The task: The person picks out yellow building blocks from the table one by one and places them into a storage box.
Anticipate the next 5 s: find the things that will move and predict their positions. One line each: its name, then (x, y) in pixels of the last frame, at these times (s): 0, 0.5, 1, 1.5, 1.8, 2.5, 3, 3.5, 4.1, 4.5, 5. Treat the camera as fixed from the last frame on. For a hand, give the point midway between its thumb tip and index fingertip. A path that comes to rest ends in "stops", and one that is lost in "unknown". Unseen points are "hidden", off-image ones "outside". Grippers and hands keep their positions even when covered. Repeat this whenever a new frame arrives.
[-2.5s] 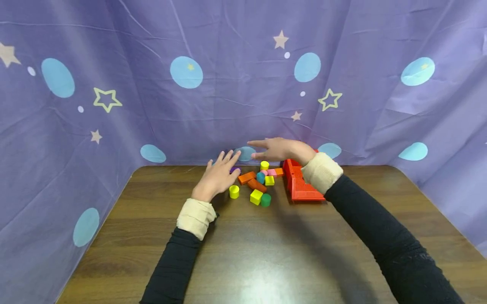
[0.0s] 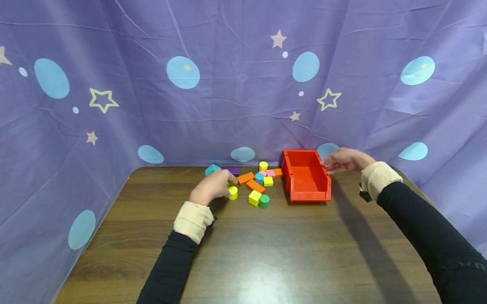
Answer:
yellow cylinder block: (233, 193) (233, 193) (235, 192) (234, 193) (234, 193) (235, 192) (246, 182) (282, 163) (305, 150) (303, 146) (308, 150)
left hand: (228, 190) (231, 192) (232, 194) (231, 194) (232, 194) (232, 195) (245, 183) (282, 166) (304, 151) (302, 145) (308, 148)

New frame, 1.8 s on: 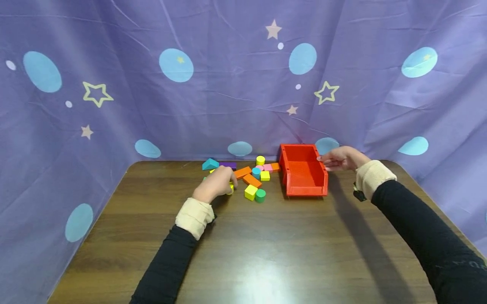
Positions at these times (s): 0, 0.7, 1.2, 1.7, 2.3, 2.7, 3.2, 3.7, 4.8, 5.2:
yellow cylinder block: (231, 188) (231, 187) (241, 177) (277, 158) (301, 145) (299, 141) (305, 145) (308, 153) hidden hidden
left hand: (228, 189) (228, 190) (241, 178) (278, 161) (300, 146) (298, 140) (304, 143) (306, 149) stops

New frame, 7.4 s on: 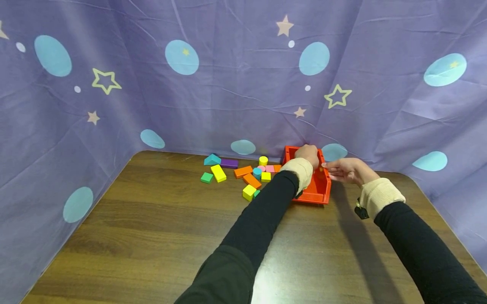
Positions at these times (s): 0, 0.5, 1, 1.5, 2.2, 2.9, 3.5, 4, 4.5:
left hand: (310, 161) (313, 151) (295, 148) (279, 151) (265, 175) (248, 193) (242, 195) stops

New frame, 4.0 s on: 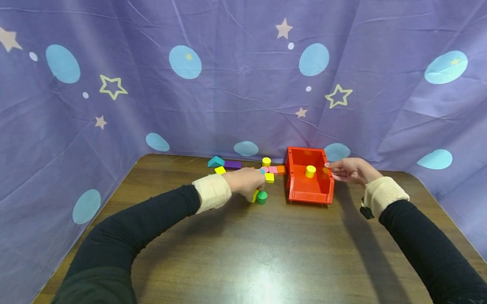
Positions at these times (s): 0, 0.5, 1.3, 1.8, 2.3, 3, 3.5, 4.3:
yellow cube block: (254, 195) (254, 196) (252, 196) (251, 197) (250, 195) (260, 176) (273, 163) (304, 157)
left hand: (246, 194) (245, 196) (244, 200) (243, 203) (243, 200) (251, 179) (269, 169) (301, 159)

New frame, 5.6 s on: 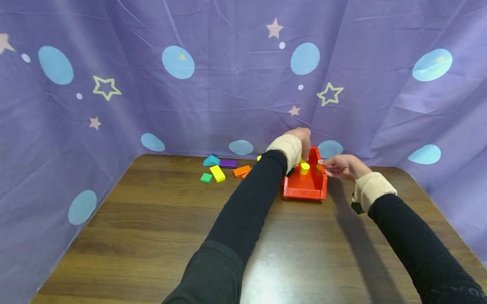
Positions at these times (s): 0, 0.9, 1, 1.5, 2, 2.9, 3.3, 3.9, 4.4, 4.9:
yellow cube block: (301, 161) hidden hidden hidden hidden hidden hidden hidden hidden (291, 167)
left hand: (300, 153) (296, 154) (297, 154) (299, 152) (300, 150) (298, 156) (298, 157) (300, 159) (301, 154) (292, 146)

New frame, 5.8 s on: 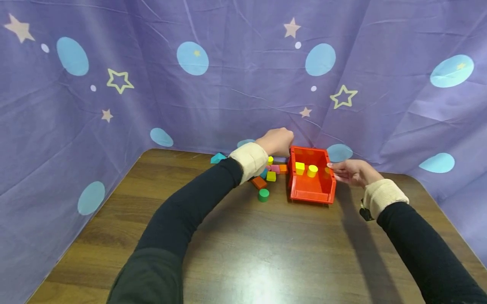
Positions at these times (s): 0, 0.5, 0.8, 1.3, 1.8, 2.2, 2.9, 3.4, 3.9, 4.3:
left hand: (281, 151) (272, 163) (270, 170) (267, 173) (268, 174) (267, 178) (273, 179) stops

